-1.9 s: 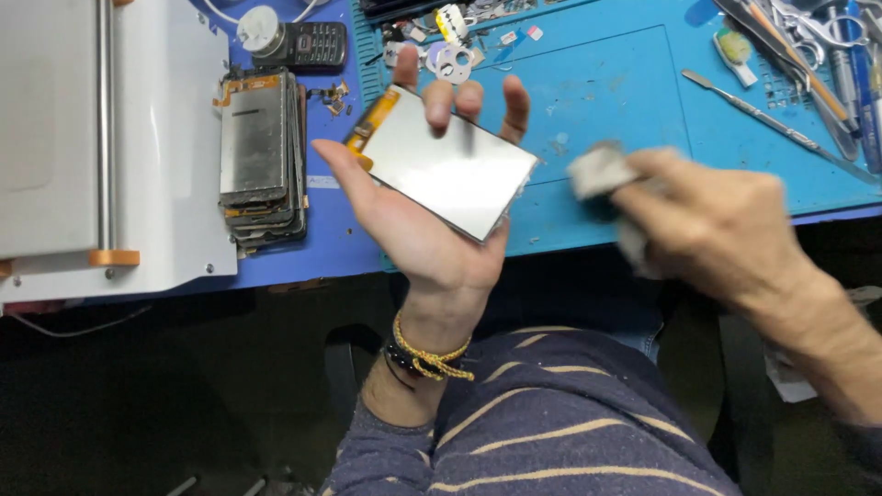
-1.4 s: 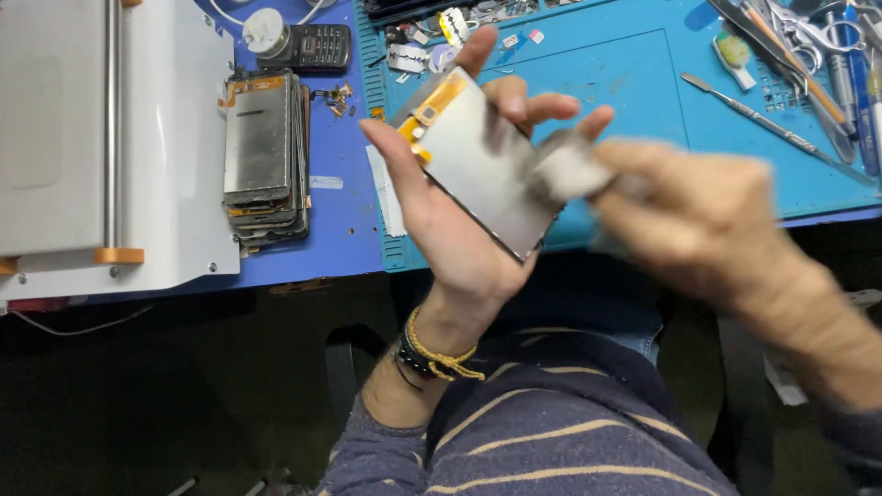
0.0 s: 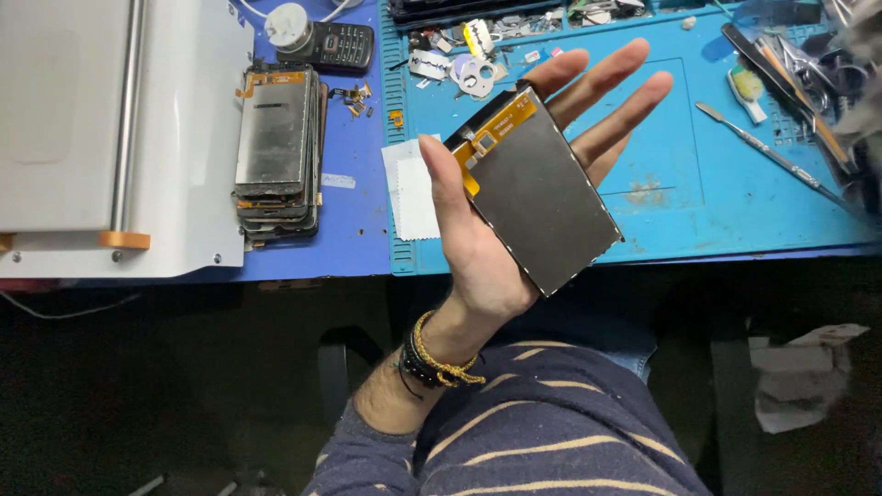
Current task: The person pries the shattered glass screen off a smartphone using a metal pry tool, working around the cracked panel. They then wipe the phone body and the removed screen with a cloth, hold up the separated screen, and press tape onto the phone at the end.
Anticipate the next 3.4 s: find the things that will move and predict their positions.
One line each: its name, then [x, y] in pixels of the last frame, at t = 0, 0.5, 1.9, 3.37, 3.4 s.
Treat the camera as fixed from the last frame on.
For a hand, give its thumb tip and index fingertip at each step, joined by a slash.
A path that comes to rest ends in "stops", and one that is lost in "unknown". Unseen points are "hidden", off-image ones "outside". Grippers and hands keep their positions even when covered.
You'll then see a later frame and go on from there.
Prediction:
cracked LG phone screen: [535, 190] [572, 192] [543, 153] [553, 180] [553, 179]
left hand: [410, 150]/[567, 89] [451, 137]/[596, 99] [555, 137]/[556, 103] [571, 163]/[575, 134] [570, 161]/[574, 132]
right hand: [840, 121]/[837, 90] [636, 218]/[653, 176] [663, 148]/[646, 150] [647, 147]/[650, 145] [647, 146]/[650, 145]

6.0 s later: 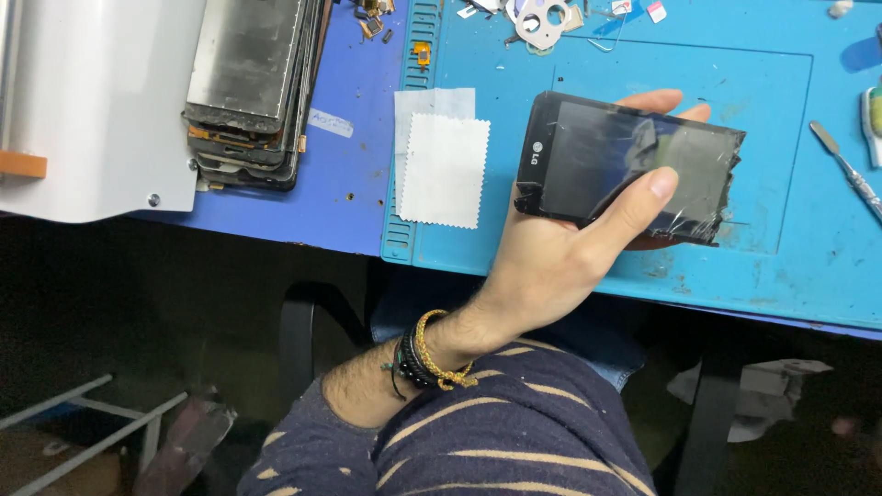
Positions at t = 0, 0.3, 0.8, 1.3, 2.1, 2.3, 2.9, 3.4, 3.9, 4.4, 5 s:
cracked LG phone screen: [627, 168] [643, 171] [631, 158] [604, 159] [799, 198] [740, 198] [670, 140] [665, 146] [745, 313] [736, 298] [681, 208]
left hand: [663, 178]/[663, 127] [688, 197]/[685, 126] [694, 203]/[686, 101] [681, 202]/[699, 115] [685, 250]/[754, 179] [660, 245]/[662, 77] [654, 176]/[630, 132] [639, 184]/[606, 128] [724, 358]/[702, 368] [691, 310]/[685, 326] [701, 276]/[761, 215]

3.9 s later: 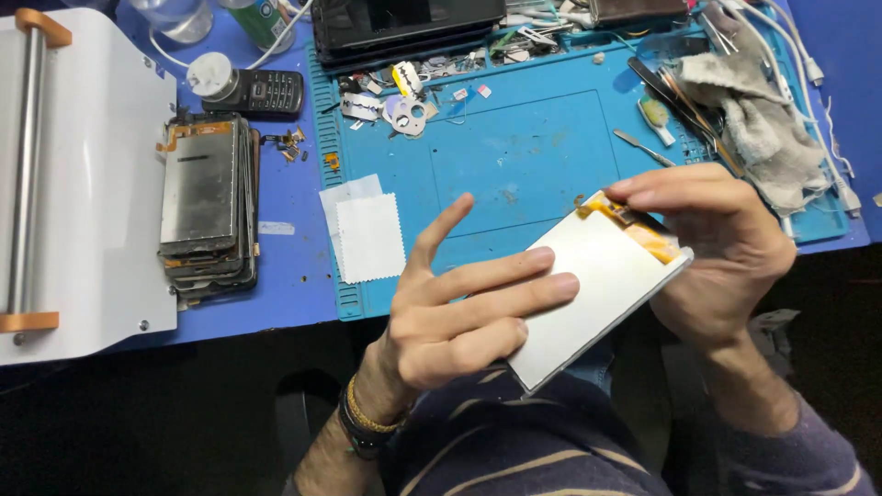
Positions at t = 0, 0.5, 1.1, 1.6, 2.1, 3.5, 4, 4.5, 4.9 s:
cracked LG phone screen: [586, 292] [577, 284] [543, 239] [523, 220] [526, 214] [506, 218] stops
left hand: [531, 313]/[508, 319] [515, 293]/[509, 302] [536, 274]/[557, 224] [549, 249]/[461, 127] [558, 255]/[545, 181] [539, 245]/[545, 214] [532, 234]/[532, 198] [505, 228]/[507, 194] [456, 217]/[446, 184]
right hand: [603, 228]/[638, 195] [636, 227]/[648, 223] [595, 242]/[607, 219] [575, 227]/[584, 207] [587, 229]/[582, 197] unknown

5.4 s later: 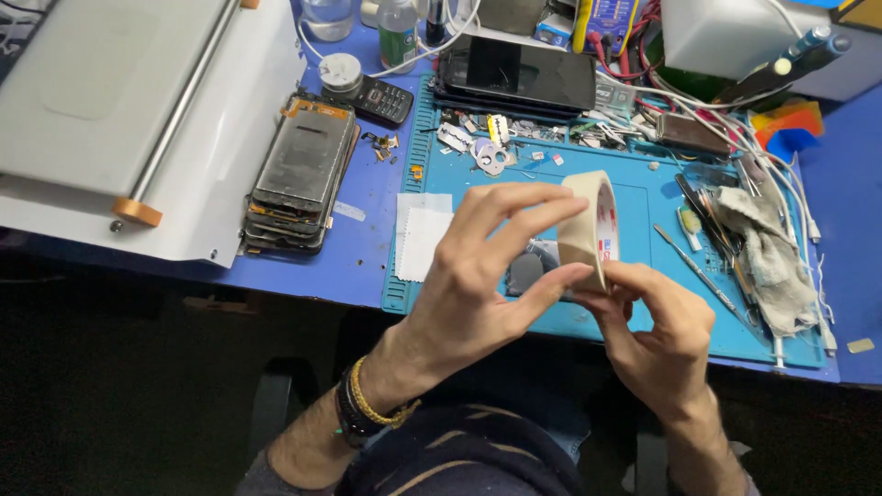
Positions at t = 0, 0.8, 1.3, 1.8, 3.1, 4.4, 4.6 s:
roll of masking tape: [588, 231] [644, 294] [714, 333] [684, 263] [664, 265] stops
left hand: [573, 264]/[568, 202] [562, 264]/[551, 258] [517, 272]/[504, 272] [505, 252]/[492, 251] stops
right hand: [583, 288]/[599, 263] [592, 320]/[629, 287] [686, 386]/[670, 309] [679, 326]/[642, 292] [664, 342]/[630, 306] [655, 324]/[629, 296] [657, 327]/[632, 298]

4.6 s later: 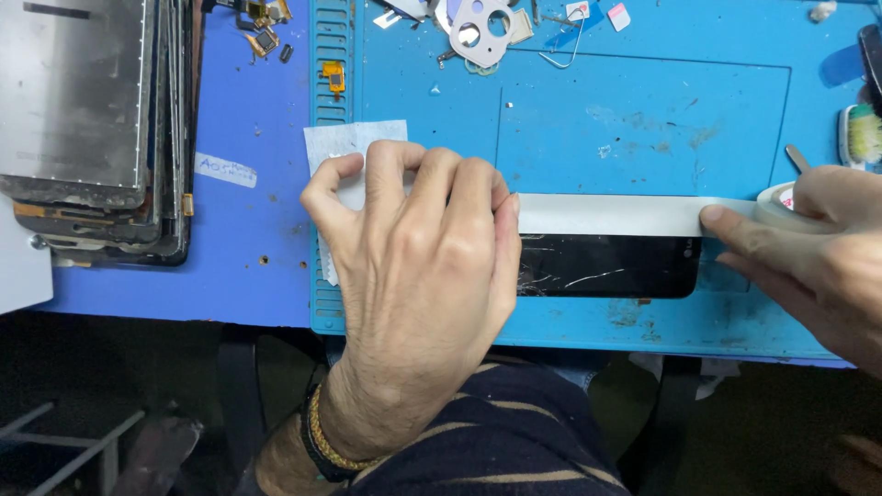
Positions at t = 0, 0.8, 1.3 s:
roll of masking tape: [814, 214] outside hidden
left hand: [510, 205]/[490, 207] [536, 202]/[509, 204] [556, 325]/[612, 278]
right hand: [735, 266]/[708, 217] [754, 248]/[734, 200] [799, 325]/[830, 317]

